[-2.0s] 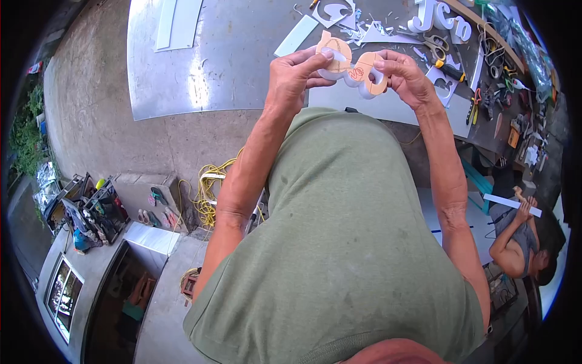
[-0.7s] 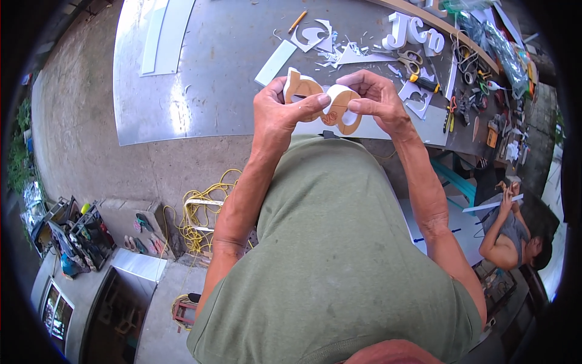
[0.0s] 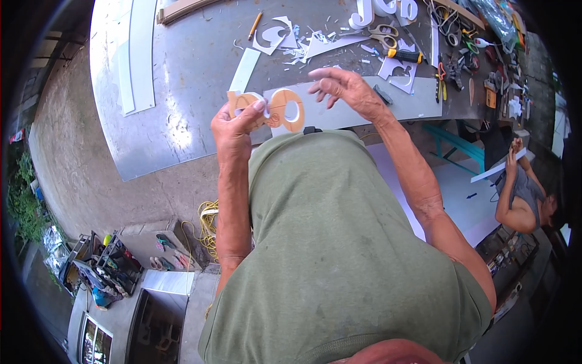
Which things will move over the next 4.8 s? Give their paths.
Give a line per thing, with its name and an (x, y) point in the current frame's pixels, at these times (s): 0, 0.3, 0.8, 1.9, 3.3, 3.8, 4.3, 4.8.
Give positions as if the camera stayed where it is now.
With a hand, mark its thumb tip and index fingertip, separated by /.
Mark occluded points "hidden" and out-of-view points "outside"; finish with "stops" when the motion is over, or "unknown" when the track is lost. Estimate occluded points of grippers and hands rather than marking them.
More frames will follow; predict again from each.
thick 3D letter g with tan face and white sides: (267, 110) (242, 109) (239, 109) (265, 105) (270, 108) (270, 108) (267, 104) (260, 94)
clear ballpoint pen: hidden hidden (410, 35) (392, 78) (368, 90) (369, 93) (369, 96) (366, 103)
left hand: (259, 103)/(253, 98) (231, 106)/(226, 100) (218, 108)/(213, 99) (246, 105)/(240, 94) (254, 109)/(246, 94) (255, 108)/(247, 94) (251, 105)/(243, 94) (240, 95)/(229, 88)
right hand: (321, 84)/(312, 80) (405, 73)/(403, 72) (418, 43)/(416, 37) (394, 80)/(392, 66) (362, 94)/(351, 80) unknown

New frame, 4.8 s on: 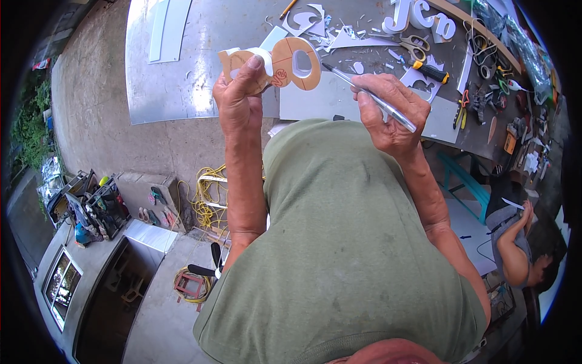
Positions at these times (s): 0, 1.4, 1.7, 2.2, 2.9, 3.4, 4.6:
thick 3D letter g with tan face and white sides: (272, 66) (278, 45) (272, 49) (282, 50) (280, 56) (294, 57) (279, 75)
clear ballpoint pen: (369, 96) (355, 106) (375, 86) (386, 85) (373, 78) (370, 65) (370, 65)
left hand: (252, 61)/(246, 55) (257, 42)/(256, 40) (256, 43)/(253, 43) (271, 44)/(264, 45) (262, 50)/(263, 49) (276, 51)/(271, 43) (275, 84)/(261, 47)
right hand: (365, 95)/(358, 80) (349, 103)/(344, 89) (368, 89)/(363, 80) (389, 81)/(381, 81) (387, 79)/(378, 77) (375, 75)/(362, 74) (313, 100)/(323, 62)

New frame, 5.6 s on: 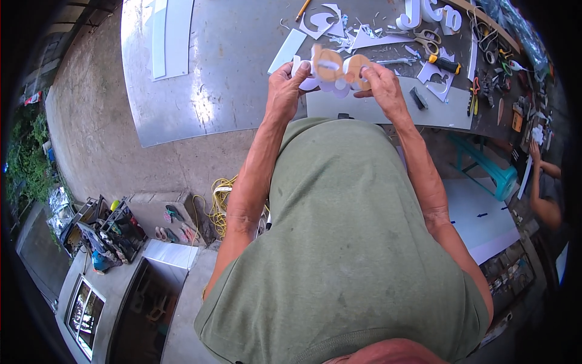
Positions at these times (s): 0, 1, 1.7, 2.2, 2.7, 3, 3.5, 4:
thick 3D letter g with tan face and white sides: (342, 69) (370, 14) stops
flat white letter g cutout: (320, 83) (325, 92) (332, 92) (337, 90) (333, 88) (331, 87) (350, 111) (379, 142)
small dark sanding block: (418, 98) (418, 98) (418, 98) (418, 98) (417, 97) (414, 90) (403, 94) (414, 117)
left hand: (304, 63)/(310, 66) (319, 88)/(307, 77) (336, 108)/(329, 81) (342, 102)/(334, 81) (339, 99)/(328, 78) (337, 95)/(324, 78) (360, 104)/(358, 99) (389, 133)/(384, 124)
right hand: (365, 68)/(357, 70) (418, 59)/(414, 59) (442, 65)/(439, 51) (445, 67)/(443, 53) (415, 99)/(422, 90) (412, 96)/(417, 85) (408, 90)/(401, 87) (406, 119)/(399, 104)

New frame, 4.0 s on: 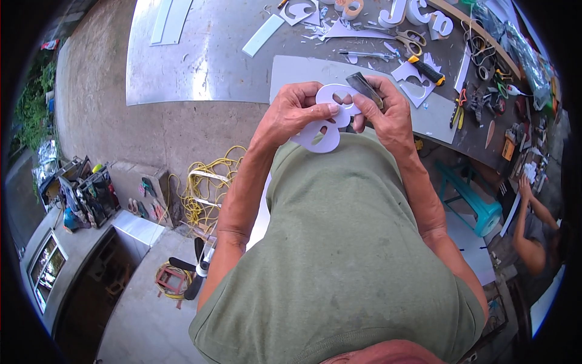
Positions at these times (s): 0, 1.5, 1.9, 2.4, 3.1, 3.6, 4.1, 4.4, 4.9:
flat white letter g cutout: (326, 117) (331, 117) (321, 67) (317, 51) (313, 38) (307, 25) (304, 29) (289, 29) (275, 31)
small dark sanding block: (364, 89) (354, 90) (367, 48) (376, 37) (366, 47) (364, 26) (353, 11) (345, 19) (329, 17)
left hand: (336, 107)/(336, 102) (336, 90)/(325, 88) (346, 102)/(336, 100) (344, 46)/(342, 43) (342, 30)/(341, 34) (340, 14)/(340, 20) (335, 17)/(335, 22) (323, 16)/(318, 21) (301, 12)/(303, 17)
right hand: (357, 94)/(355, 82) (352, 102)/(344, 80) (359, 60)/(356, 36) (378, 45)/(373, 23) (367, 62)/(367, 33) (364, 50)/(364, 18) (362, 44)/(360, 8) (353, 51)/(351, 14) (339, 52)/(336, 14)

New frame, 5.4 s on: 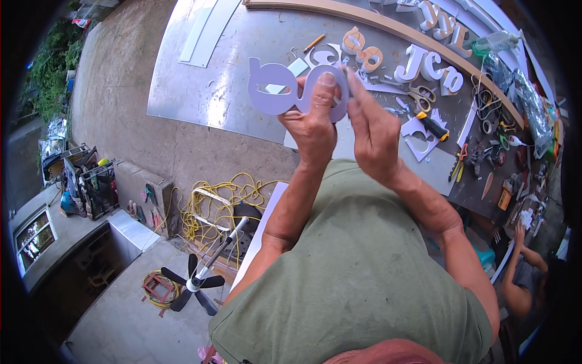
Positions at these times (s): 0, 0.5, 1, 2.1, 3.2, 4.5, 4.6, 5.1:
small dark sanding block: (346, 82) (345, 95) (347, 99) (342, 79) (337, 88) (328, 72) (338, 96) (328, 71)
right hand: (350, 111)/(349, 77) (350, 109)/(348, 76) (352, 113)/(351, 80) (348, 104)/(347, 74) (342, 108)/(343, 75) (343, 104)/(338, 71) (346, 107)/(341, 76) (345, 94)/(333, 65)

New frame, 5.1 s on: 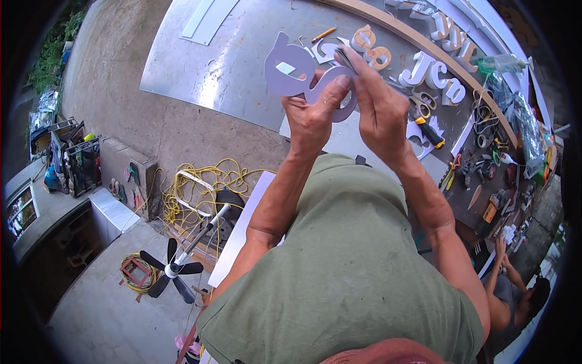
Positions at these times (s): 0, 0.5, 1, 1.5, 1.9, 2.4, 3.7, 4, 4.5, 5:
flat white letter g cutout: (310, 80) (307, 81) (289, 78) (290, 79) (294, 69) (290, 61) (281, 63) (281, 61) (280, 65) (291, 67)
small dark sanding block: (345, 62) (352, 79) (340, 111) (347, 91) (348, 87) (343, 83) (335, 78) (334, 84) (331, 78) (347, 70)
left hand: (338, 76)/(332, 76) (338, 82)/(334, 81) (321, 78)/(316, 80) (321, 69)/(314, 73) (325, 58)/(322, 61) (323, 48)/(321, 51) (312, 48)/(312, 54) (308, 48)/(308, 53) (311, 48)/(313, 55) (303, 51)/(313, 62)
right hand: (358, 88)/(351, 56) (359, 93)/(356, 63) (353, 120)/(347, 93) (346, 103)/(351, 69) (347, 103)/(354, 69) (346, 95)/(353, 60) (340, 92)/(342, 56) (340, 84)/(341, 50) (335, 90)/(339, 55) (348, 79)/(348, 55)

